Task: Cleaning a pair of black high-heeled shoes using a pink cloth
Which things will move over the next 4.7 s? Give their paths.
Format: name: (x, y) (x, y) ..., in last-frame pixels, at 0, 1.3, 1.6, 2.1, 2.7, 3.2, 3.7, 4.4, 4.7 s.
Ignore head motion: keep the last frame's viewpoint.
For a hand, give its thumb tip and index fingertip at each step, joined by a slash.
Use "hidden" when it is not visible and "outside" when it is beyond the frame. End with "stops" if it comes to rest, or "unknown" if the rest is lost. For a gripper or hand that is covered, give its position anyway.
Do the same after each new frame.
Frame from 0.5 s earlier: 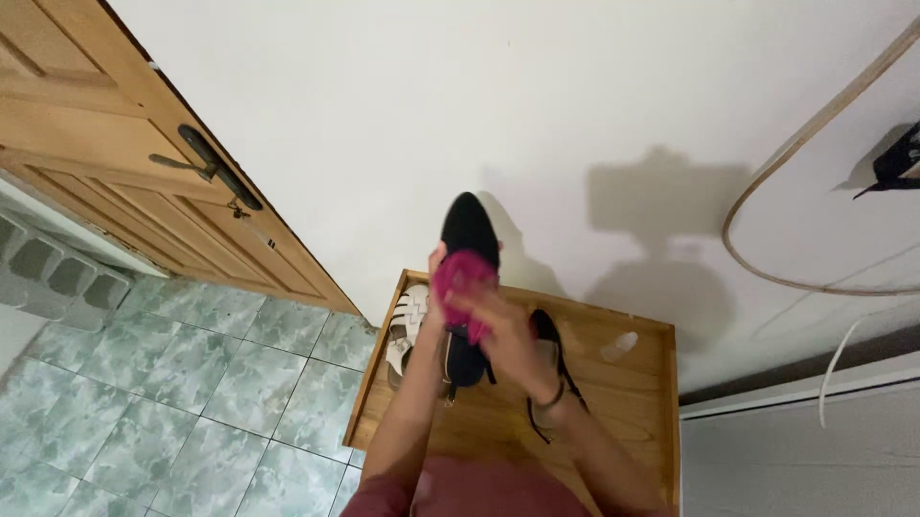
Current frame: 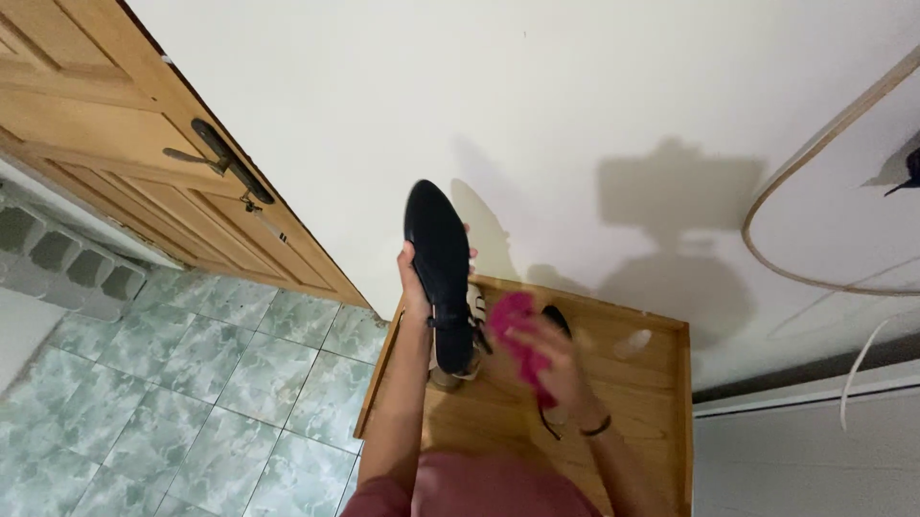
black pointed-toe shoe: (443, 273) (436, 279) (464, 282) (474, 294) (497, 321) (488, 325) (469, 297) (444, 289) (436, 283)
pink cloth: (517, 333) (497, 369) (483, 328) (518, 338) (512, 270) (501, 271) (497, 308) (484, 337) (483, 322)
left hand: (406, 236)/(456, 221) (386, 265)/(429, 231) (426, 274)/(468, 243) (439, 262)/(478, 248) (492, 283)/(508, 275) (477, 274)/(494, 273) (433, 263)/(474, 256) (399, 257)/(449, 240) (392, 253)/(433, 232)
right hand: (524, 343)/(502, 334) (516, 314)/(517, 309) (487, 331)/(493, 310) (513, 306)/(521, 293) (507, 268)/(506, 252) (496, 276)/(497, 250) (489, 303)/(492, 288) (470, 322)/(469, 312) (471, 328)/(473, 313)

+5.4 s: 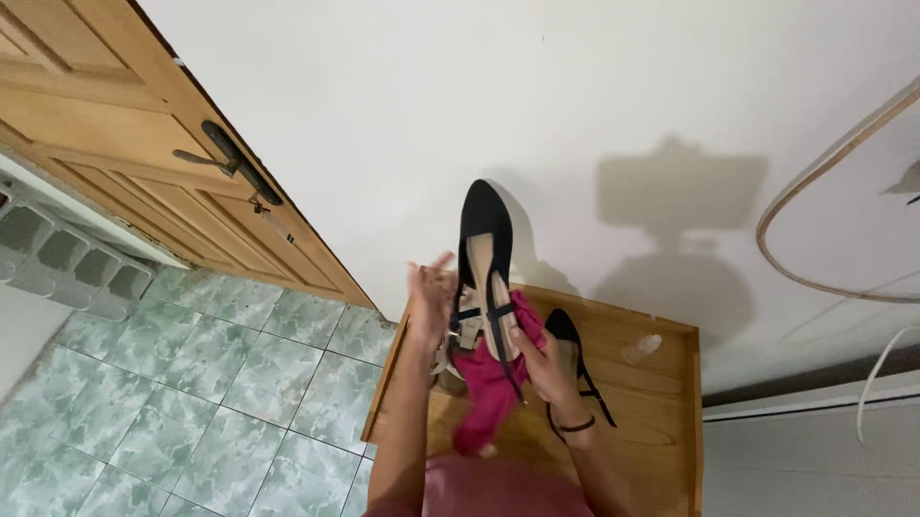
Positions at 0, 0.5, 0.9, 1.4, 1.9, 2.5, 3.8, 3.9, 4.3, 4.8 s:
black pointed-toe shoe: (489, 267) (456, 277) (475, 275) (448, 275) (484, 270) (461, 262) (463, 279) (453, 283) (439, 271) (440, 276)
pink cloth: (492, 376) (534, 345) (523, 307) (589, 326) (493, 316) (491, 322) (478, 352) (458, 308) (448, 328) (477, 351)
left hand: (406, 261)/(447, 252) (425, 281)/(478, 273) (454, 268)/(475, 276) (425, 275)/(457, 270) (467, 285)/(480, 280) (433, 265)/(460, 268) (435, 263)/(468, 266) (423, 267)/(455, 271) (430, 268)/(453, 276) (444, 271)/(443, 265)
right hand: (504, 330)/(500, 332) (552, 318)/(564, 316) (521, 292)/(539, 266) (592, 319)/(587, 294) (494, 312)/(494, 285) (499, 353)/(492, 323) (462, 301)/(450, 258) (454, 318)/(442, 273) (461, 347)/(447, 292) (493, 367)/(465, 344)

